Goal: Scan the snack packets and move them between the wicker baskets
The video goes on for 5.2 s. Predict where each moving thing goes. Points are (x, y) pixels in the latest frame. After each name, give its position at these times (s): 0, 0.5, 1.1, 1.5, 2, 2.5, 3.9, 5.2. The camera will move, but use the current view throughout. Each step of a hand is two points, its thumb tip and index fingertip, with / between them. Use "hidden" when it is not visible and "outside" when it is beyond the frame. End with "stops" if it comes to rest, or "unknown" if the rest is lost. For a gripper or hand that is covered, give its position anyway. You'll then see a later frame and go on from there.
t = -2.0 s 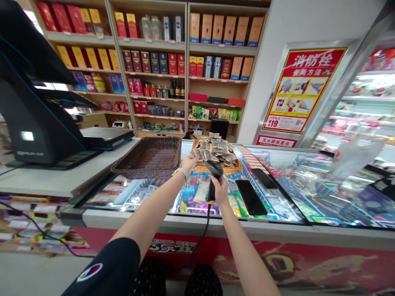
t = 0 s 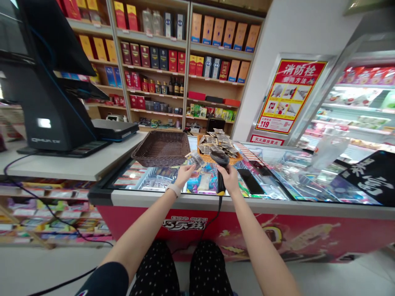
black and yellow barcode scanner: (221, 167) (216, 175) (209, 187) (205, 189) (204, 190) (204, 189) (205, 182) (217, 189)
small clear snack packet: (194, 160) (192, 163) (188, 166) (188, 165) (189, 166) (189, 166) (185, 168) (156, 156)
left hand: (198, 164)/(195, 171) (193, 168)/(188, 171) (188, 171)/(185, 167) (188, 171)/(187, 168) (188, 171)/(187, 168) (188, 171)/(188, 168) (185, 171)/(184, 170) (166, 146)/(164, 147)
right hand: (217, 166)/(219, 172) (213, 173)/(211, 178) (202, 187)/(201, 189) (198, 189)/(198, 192) (197, 190)/(197, 195) (197, 189)/(197, 195) (199, 183)/(199, 188) (211, 188)/(210, 195)

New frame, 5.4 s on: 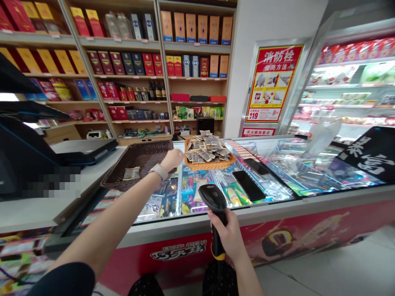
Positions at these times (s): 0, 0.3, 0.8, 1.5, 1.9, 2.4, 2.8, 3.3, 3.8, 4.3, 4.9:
black and yellow barcode scanner: (215, 209) (222, 205) (228, 205) (186, 220) (187, 222) (188, 223) (186, 217) (189, 216) (190, 213) (190, 211) (191, 207)
small clear snack packet: hidden (200, 153) (196, 160) (176, 182) (176, 183) stops
left hand: (184, 157)/(182, 160) (208, 156)/(206, 158) (196, 162)/(194, 166) (172, 191)/(173, 186) (173, 190)/(174, 186) (174, 190)/(175, 186) (174, 189)/(174, 186) stops
right hand: (208, 210)/(207, 214) (215, 206)/(212, 209) (220, 206)/(217, 207) (175, 224)/(180, 226) (176, 223)/(182, 226) (175, 225)/(181, 225) (175, 217)/(181, 223) (178, 216)/(183, 220) (180, 212)/(183, 219) (180, 211)/(182, 216) (179, 208)/(183, 214)

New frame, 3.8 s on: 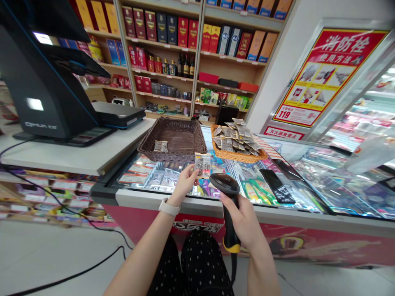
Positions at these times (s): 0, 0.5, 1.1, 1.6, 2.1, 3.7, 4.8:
black and yellow barcode scanner: (227, 196) (228, 194) (229, 190) (229, 188) (219, 189) (264, 199) (223, 202)
small clear snack packet: (202, 164) (202, 164) (203, 164) (167, 134) (163, 146) (167, 147) (167, 147)
left hand: (202, 169)/(199, 167) (202, 168)/(199, 166) (202, 169)/(199, 166) (164, 139)/(165, 139) (162, 145)/(160, 145) unknown
right hand: (220, 192)/(216, 199) (220, 191)/(216, 196) (221, 188)/(217, 195) (220, 185)/(220, 196) (211, 190)/(211, 199) (259, 195)/(251, 199) (215, 201)/(214, 207)

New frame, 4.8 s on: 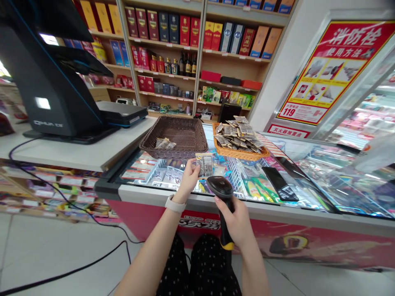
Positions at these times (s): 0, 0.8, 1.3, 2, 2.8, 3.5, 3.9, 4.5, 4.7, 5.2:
black and yellow barcode scanner: (223, 198) (226, 199) (226, 199) (228, 202) (237, 204) (249, 206) (251, 207) (249, 210) (244, 210) (239, 209)
small clear snack packet: (204, 164) (205, 165) (205, 165) (190, 156) (172, 142) hidden hidden hidden hidden hidden
small clear snack packet: hidden hidden hidden hidden hidden hidden (226, 139) (221, 165) (218, 168) (221, 169)
left hand: (203, 164)/(198, 161) (204, 165)/(199, 162) (203, 165)/(199, 162) (189, 158)/(182, 148) (176, 139)/(176, 135) unknown
right hand: (215, 197)/(214, 203) (218, 199)/(217, 206) (218, 200)/(218, 208) (221, 199)/(216, 204) (231, 202)/(226, 207) (243, 205)/(237, 210) (245, 206)/(239, 209) (242, 211)/(235, 210) (237, 210)/(231, 210) (233, 209)/(228, 209)

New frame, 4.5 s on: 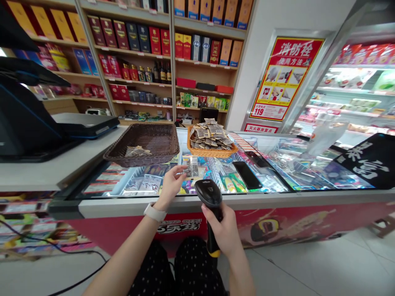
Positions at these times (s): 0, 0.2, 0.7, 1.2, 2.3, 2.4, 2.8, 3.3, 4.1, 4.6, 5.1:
black and yellow barcode scanner: (211, 204) (208, 204) (204, 205) (204, 206) (204, 208) (204, 208) (207, 208) (222, 206) (220, 204) (210, 210) (203, 207)
small clear snack packet: (191, 167) (189, 170) (192, 170) (192, 170) (148, 148) (146, 151) (149, 152) stops
small clear snack packet: hidden hidden hidden hidden hidden hidden hidden hidden (195, 143) (186, 164) (188, 166)
left hand: (188, 173)/(187, 169) (185, 177)/(186, 172) (186, 179)/(189, 173) (186, 179)/(189, 173) (144, 152)/(147, 150) (144, 154)/(148, 154) (141, 152)/(147, 148) unknown
right hand: (203, 205)/(201, 207) (200, 205)/(198, 207) (197, 206)/(195, 207) (197, 206)/(196, 208) (195, 211)/(193, 213) (195, 211)/(193, 213) (199, 209)/(195, 211) (215, 205)/(210, 205) (215, 204)/(210, 205) (202, 212)/(199, 214) (194, 209)/(195, 213)

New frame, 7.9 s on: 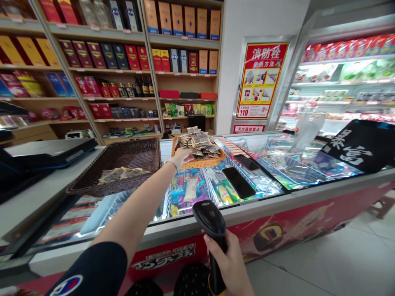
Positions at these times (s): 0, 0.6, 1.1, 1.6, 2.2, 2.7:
black and yellow barcode scanner: (213, 232) (204, 236) (199, 234) (198, 235) (205, 237) (200, 243)
small clear snack packet: hidden (186, 174) (180, 188) (182, 190) (132, 160) (123, 175)
right hand: (205, 234)/(201, 235) (194, 239)/(191, 237) (189, 238)/(190, 240) (188, 238)/(189, 242) (193, 242)/(192, 238) (188, 250)/(186, 242)

